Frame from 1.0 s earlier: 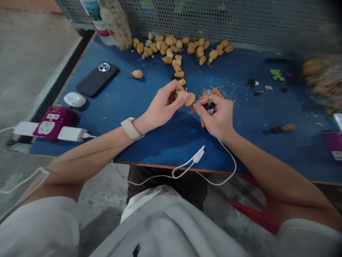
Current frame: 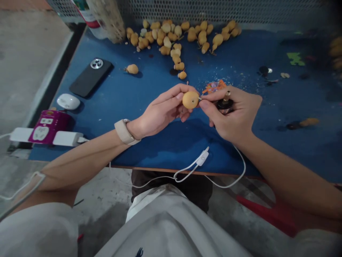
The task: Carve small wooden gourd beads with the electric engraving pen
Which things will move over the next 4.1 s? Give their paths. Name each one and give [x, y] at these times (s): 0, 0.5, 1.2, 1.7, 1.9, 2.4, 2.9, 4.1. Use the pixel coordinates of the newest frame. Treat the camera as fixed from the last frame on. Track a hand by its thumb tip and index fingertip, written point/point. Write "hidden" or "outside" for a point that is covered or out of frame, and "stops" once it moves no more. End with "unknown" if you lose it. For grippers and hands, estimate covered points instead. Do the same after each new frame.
small tan gourd: [190, 99] [190, 100] [188, 99] [174, 96] [172, 93] [174, 99] hidden [169, 89]
black electric engraving pen: [225, 104] [224, 102] [222, 102] [222, 98] [222, 99] [223, 94] [213, 104] [213, 102]
left hand: [186, 88]/[192, 96] [189, 89]/[192, 97] [188, 90]/[190, 96] [174, 102]/[172, 96] [172, 100]/[167, 95] [176, 104]/[176, 102] [198, 102]/[187, 105] [201, 167]/[199, 168]
right hand: [198, 99]/[199, 100] [190, 101]/[200, 101] [191, 101]/[198, 103] [193, 98]/[202, 100] [195, 100]/[201, 101] [196, 94]/[204, 98] [191, 105]/[195, 106] [189, 103]/[196, 106]

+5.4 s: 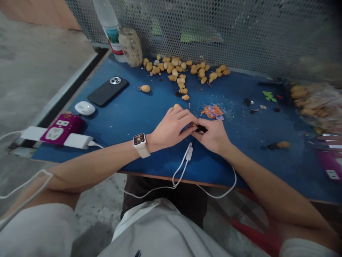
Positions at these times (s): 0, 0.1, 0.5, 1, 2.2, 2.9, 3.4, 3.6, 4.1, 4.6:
small black disc: [178, 94] [178, 94] [178, 93] [178, 93] [191, 112] [186, 92] [187, 93] [182, 92] [169, 89] [169, 89]
left hand: [193, 124]/[193, 126] [194, 124]/[192, 127] [184, 101]/[182, 106] [183, 98]/[176, 92] [186, 111]/[189, 106] [184, 88]/[186, 96] [186, 92]/[188, 97] [181, 94]/[179, 97] [184, 109]/[183, 114] [188, 123]/[187, 127]
right hand: [191, 130]/[196, 133] [191, 130]/[197, 133] [187, 129]/[191, 133] [188, 130]/[191, 133] [189, 130]/[191, 134] [189, 131]/[192, 134] [188, 131]/[192, 133] [189, 130]/[192, 133] [191, 127]/[193, 130] [191, 127]/[193, 126]

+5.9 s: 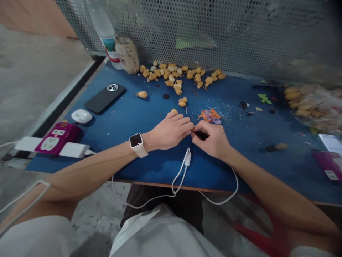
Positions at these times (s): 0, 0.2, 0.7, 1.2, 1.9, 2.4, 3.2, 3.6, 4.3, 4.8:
left hand: [189, 131]/[186, 134] [189, 130]/[185, 134] [187, 130]/[188, 132] [187, 129]/[185, 133] [186, 132]/[191, 130] [187, 132]/[187, 132] [182, 130]/[182, 132] [180, 134]/[183, 131] [183, 126]/[182, 130] [181, 126]/[181, 128]

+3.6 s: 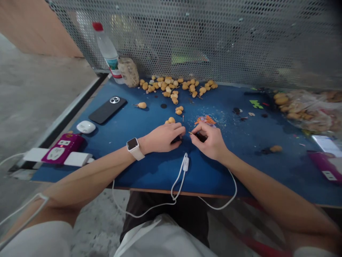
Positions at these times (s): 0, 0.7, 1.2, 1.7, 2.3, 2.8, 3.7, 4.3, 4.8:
black electric engraving pen: [200, 136] [201, 136] [200, 137] [195, 139] [203, 132] [206, 131] [203, 132] [203, 132] [200, 135]
left hand: [178, 141]/[181, 138] [181, 133]/[181, 137] [179, 133]/[179, 135] [182, 137]/[179, 139] [187, 134]/[188, 137] [186, 130]/[187, 133] [187, 135]/[185, 136] [185, 136]/[185, 138] [183, 132]/[183, 134]
right hand: [191, 135]/[194, 137] [192, 135]/[195, 136] [191, 136]/[195, 136] [185, 142]/[187, 140] [182, 137]/[188, 135] [187, 134]/[191, 133] [185, 135]/[189, 135] [186, 135]/[189, 136] [190, 131]/[184, 136]

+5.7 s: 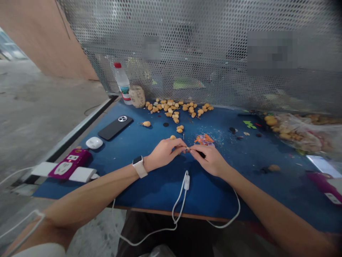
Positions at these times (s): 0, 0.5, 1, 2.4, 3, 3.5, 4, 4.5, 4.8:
left hand: [184, 147]/[185, 152] [183, 149]/[185, 152] [183, 150]/[184, 153] [182, 151]/[182, 155] [181, 151]/[184, 154] [183, 151]/[186, 155] [185, 153]/[186, 157] [186, 153]/[182, 157] [188, 156]/[182, 157]
right hand: [189, 150]/[185, 155] [189, 151]/[183, 155] [189, 153]/[185, 154] [190, 157]/[191, 156] [189, 154]/[188, 154] [188, 155]/[187, 154] stops

